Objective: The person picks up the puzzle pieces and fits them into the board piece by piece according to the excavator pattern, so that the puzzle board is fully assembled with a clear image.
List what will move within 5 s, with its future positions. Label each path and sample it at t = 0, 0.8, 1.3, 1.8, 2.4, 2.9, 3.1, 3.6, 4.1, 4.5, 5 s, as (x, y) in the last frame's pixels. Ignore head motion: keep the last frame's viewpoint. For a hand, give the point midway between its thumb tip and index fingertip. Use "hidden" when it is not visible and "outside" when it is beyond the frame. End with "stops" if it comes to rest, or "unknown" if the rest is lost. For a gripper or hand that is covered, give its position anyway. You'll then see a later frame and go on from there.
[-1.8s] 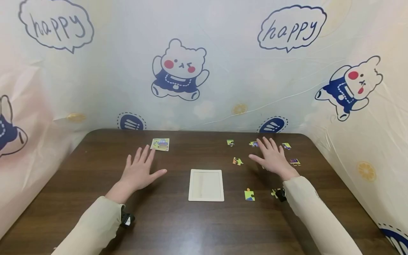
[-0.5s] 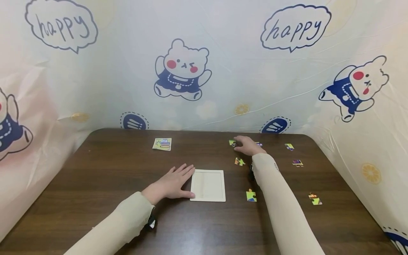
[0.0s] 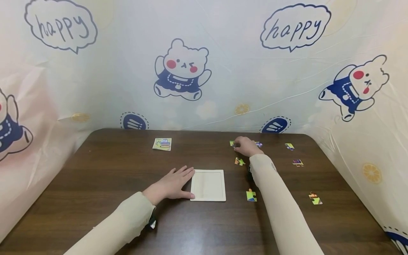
green corner puzzle piece with blue ring: (232, 143) (233, 146) (226, 144) (202, 166) (198, 177) stops
right hand: (229, 146) (229, 147) (223, 145) (200, 168) (194, 179) (194, 179) (194, 180) (198, 174) (216, 154) (238, 141) (251, 143)

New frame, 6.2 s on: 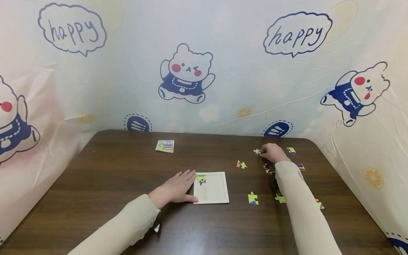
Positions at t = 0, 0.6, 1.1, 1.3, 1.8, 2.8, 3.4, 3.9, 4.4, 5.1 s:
puzzle piece with blue cab window: (258, 152) (253, 150) (227, 152) (217, 162) (211, 177) stops
right hand: (256, 156) (250, 151) (225, 156) (215, 165) (206, 179) (204, 181) (204, 180) (230, 150) (273, 138) (283, 155)

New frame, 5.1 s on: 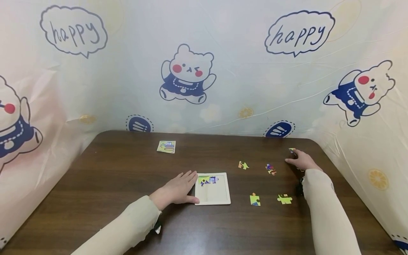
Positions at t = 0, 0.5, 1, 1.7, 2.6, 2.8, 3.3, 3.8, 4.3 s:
green corner puzzle piece with purple edge: (293, 150) (288, 157) (288, 159) (288, 158) (242, 158) (231, 166) (221, 178) stops
right hand: (285, 156) (284, 157) (283, 161) (282, 159) (237, 157) (226, 165) (215, 180) stops

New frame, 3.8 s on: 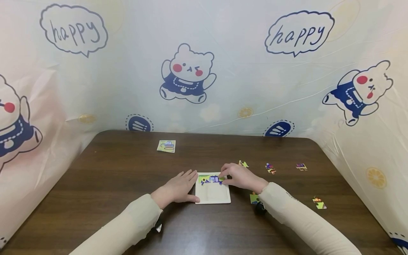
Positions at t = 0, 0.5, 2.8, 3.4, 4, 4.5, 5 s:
green and orange puzzle piece: (244, 164) (244, 164) (243, 164) (227, 168) (206, 187) stops
right hand: (214, 182) (214, 182) (240, 166) (223, 170) (204, 187) (201, 189) (199, 189)

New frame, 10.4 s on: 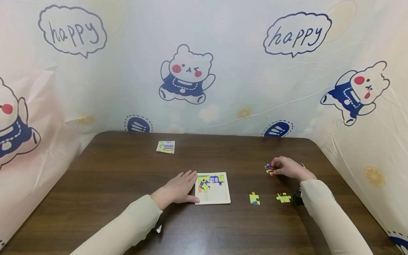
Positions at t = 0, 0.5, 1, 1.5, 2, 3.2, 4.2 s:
purple and red puzzle piece: (270, 169) (264, 168) (238, 172) (217, 186) (212, 187) stops
right hand: (267, 171) (261, 169) (236, 173) (214, 186) (210, 188) (212, 183) (277, 147)

